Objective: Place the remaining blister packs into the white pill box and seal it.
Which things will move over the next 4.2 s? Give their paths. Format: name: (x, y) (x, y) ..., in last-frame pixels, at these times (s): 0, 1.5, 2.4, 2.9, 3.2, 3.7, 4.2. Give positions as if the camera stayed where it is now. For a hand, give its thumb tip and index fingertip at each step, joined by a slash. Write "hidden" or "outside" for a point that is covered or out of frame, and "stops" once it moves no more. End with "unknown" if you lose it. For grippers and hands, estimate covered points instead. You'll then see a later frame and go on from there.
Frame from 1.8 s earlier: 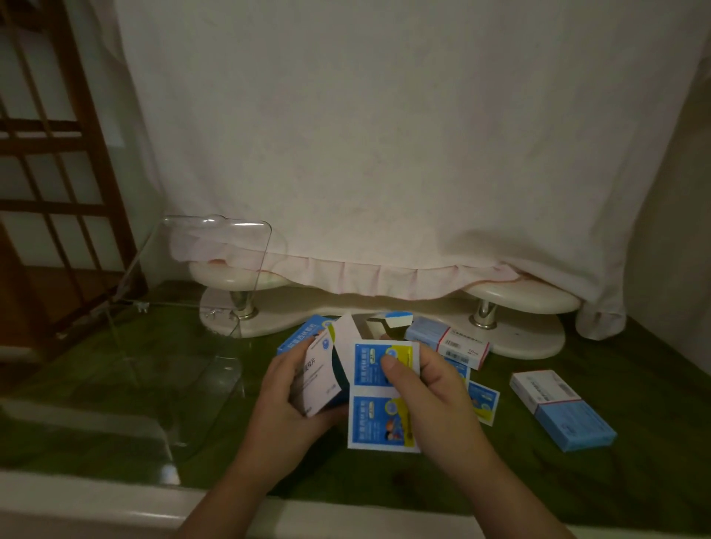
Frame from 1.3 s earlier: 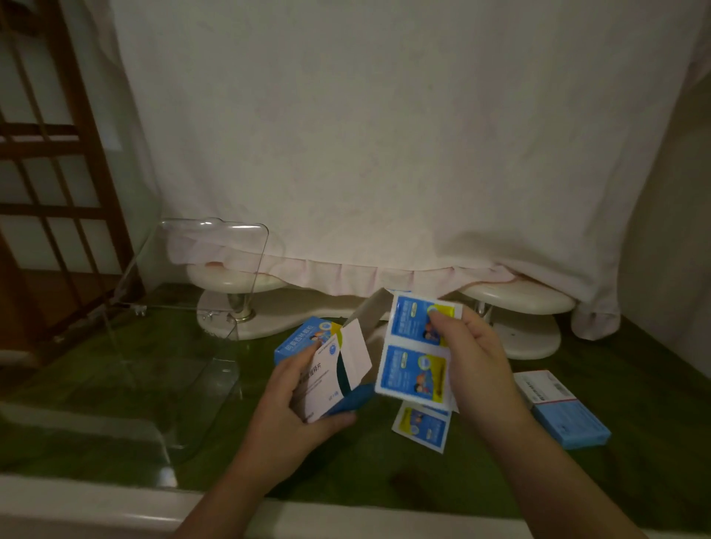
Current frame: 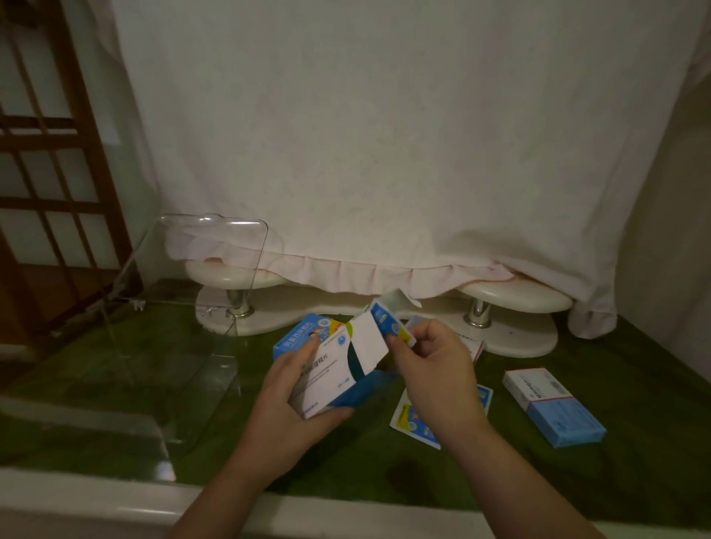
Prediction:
white and blue pill box: (339, 371) (350, 388) (341, 370) (345, 377) (345, 380) stops
blue and yellow blister pack: (414, 419) (414, 419) (414, 419) (428, 415) (434, 413) (491, 368) (427, 353)
left hand: (349, 416)/(320, 337) (353, 427)/(338, 354) (343, 410)/(317, 340) (345, 412)/(323, 345) stops
right hand: (391, 333)/(396, 342) (371, 345)/(389, 309) (432, 360)/(433, 353) (408, 425)/(440, 383) (425, 408)/(444, 384) (505, 362)/(501, 359) (439, 338)/(433, 338)

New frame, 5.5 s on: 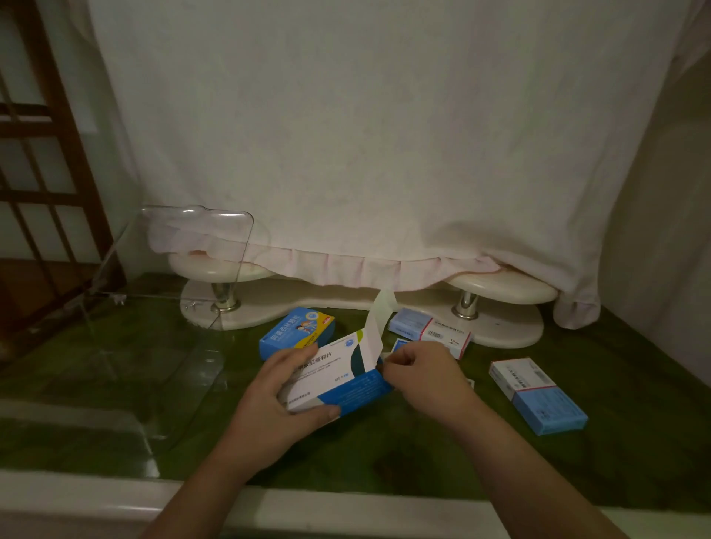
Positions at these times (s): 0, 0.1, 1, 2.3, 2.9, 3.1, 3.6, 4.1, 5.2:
blue and yellow blister pack: (400, 347) (400, 347) (400, 347) (400, 347) (429, 349) (434, 363) (434, 363) (435, 355) (430, 345)
left hand: (334, 417)/(316, 344) (335, 417)/(318, 345) (336, 418)/(328, 356) (329, 405)/(319, 350) (329, 407)/(316, 348) (330, 405)/(317, 346) (329, 401)/(316, 344) (330, 405)/(316, 346) (332, 409)/(323, 352)
right hand: (379, 361)/(377, 367) (382, 364)/(376, 371) (391, 402)/(380, 395) (425, 377)/(440, 353) (407, 383)/(427, 344) (410, 384)/(425, 351) (411, 380)/(425, 352) (423, 372)/(426, 353) (443, 344)/(449, 325)

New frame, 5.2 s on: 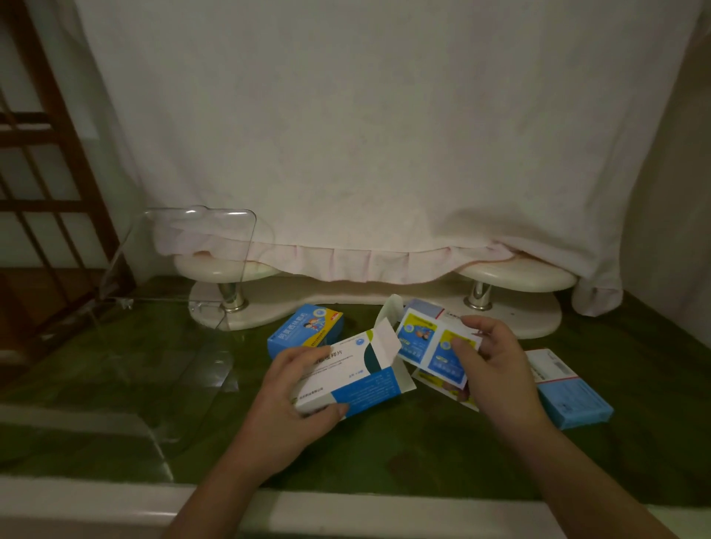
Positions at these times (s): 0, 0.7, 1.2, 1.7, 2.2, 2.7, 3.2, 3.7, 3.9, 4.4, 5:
white and blue pill box: (348, 376) (347, 375) (348, 377) (347, 380) (349, 383) (351, 390) (350, 388) stops
blue and yellow blister pack: (437, 347) (419, 358) (408, 352) hidden hidden hidden hidden hidden hidden hidden hidden
right hand: (455, 337)/(462, 317) (440, 345)/(435, 343) (401, 348)/(394, 350) (394, 375)/(390, 372) (397, 377)/(390, 364) (393, 393)/(389, 382) (442, 372)/(437, 369) (434, 384)/(463, 360) (436, 390)/(467, 365) (429, 398)/(467, 371) (458, 380)/(471, 347)

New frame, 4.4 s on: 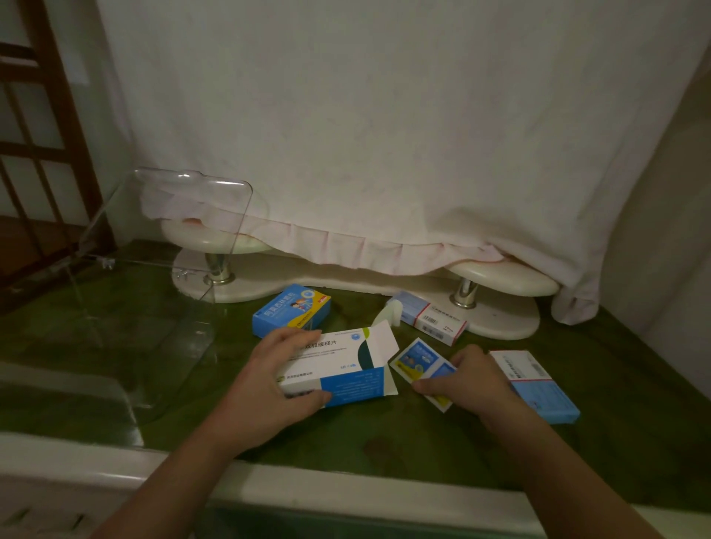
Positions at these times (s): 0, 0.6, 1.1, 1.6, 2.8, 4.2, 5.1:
white and blue pill box: (333, 366) (334, 365) (334, 366) (334, 366) (336, 365) (335, 367) (272, 325)
blue and yellow blister pack: (427, 373) (442, 364) (453, 342) (441, 344) (405, 345) hidden hidden
left hand: (326, 397)/(322, 335) (327, 397)/(322, 334) (326, 397)/(321, 331) (325, 398)/(320, 328) (325, 397)/(320, 328) (327, 401)/(321, 329) (273, 348)/(241, 298)
right hand: (408, 387)/(447, 365) (439, 372)/(454, 342) (461, 340)/(463, 329) (444, 342)/(444, 329) (393, 347)/(388, 337) (380, 370)/(372, 352) (364, 360)/(367, 340)

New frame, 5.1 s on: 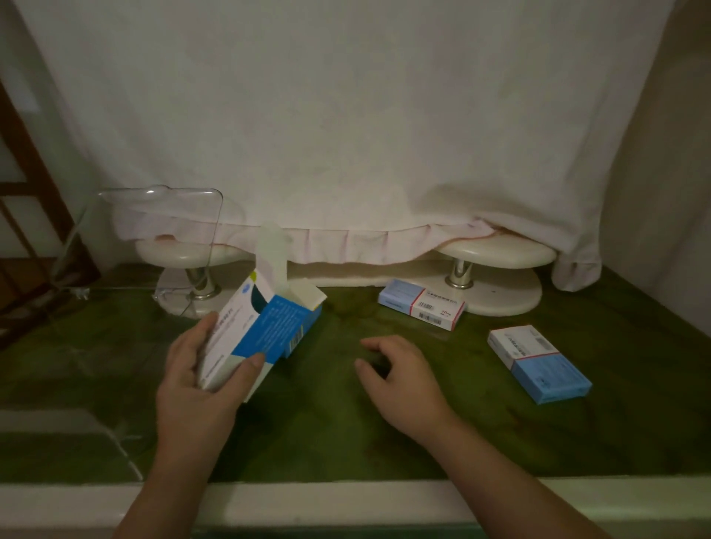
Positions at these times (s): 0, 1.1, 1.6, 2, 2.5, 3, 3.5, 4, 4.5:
white and blue pill box: (253, 336) (366, 362) (364, 365) (366, 365) (369, 366) (369, 366) (364, 367) stops
left hand: (258, 359)/(216, 312) (353, 358)/(336, 295) (345, 329)/(364, 305) (344, 328)/(363, 321) (346, 327)/(363, 320) (351, 326)/(363, 312) (342, 334)/(353, 300) (346, 339)/(364, 317) (345, 341)/(364, 322)
right hand: (357, 358)/(359, 337) (397, 332)/(395, 277) (393, 316)/(373, 294) (383, 318)/(365, 307) (399, 247)/(379, 256) (390, 295)/(372, 275) (389, 336)/(372, 310) (387, 351)/(374, 325) (387, 357)/(371, 330)

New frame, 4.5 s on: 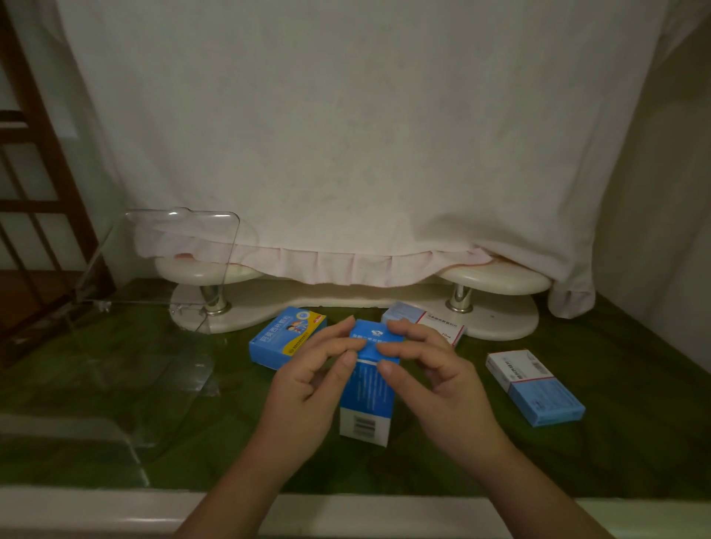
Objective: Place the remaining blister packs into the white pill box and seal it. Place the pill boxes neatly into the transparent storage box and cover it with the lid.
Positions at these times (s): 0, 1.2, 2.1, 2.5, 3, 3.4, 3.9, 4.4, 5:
white and blue pill box: (368, 382) (367, 382) (427, 366) (475, 384) (527, 383) (528, 377) hidden hidden (535, 374)
blue and yellow pill box: (287, 338) (287, 338) (294, 333) (302, 335) (418, 358) (439, 364) (452, 364) stops
transparent storage box with hinged lid: (117, 370) (117, 370) (117, 370) (117, 370) (117, 370) (117, 370) (117, 370) (123, 372) (193, 387)
left hand: (352, 358)/(370, 340) (347, 358)/(367, 344) (321, 351)/(319, 325) (321, 358)/(309, 323) (444, 383)/(439, 344) (409, 368)/(403, 330) (175, 285)/(181, 264) (92, 292)/(97, 296) (140, 305)/(157, 313)
right hand: (390, 373)/(376, 348) (387, 373)/(375, 351) (420, 368)/(441, 320) (469, 370)/(488, 336) (515, 367)/(538, 334) (472, 335)/(501, 327) (249, 306)/(269, 280) (181, 289)/(201, 268) (267, 294)/(262, 289)

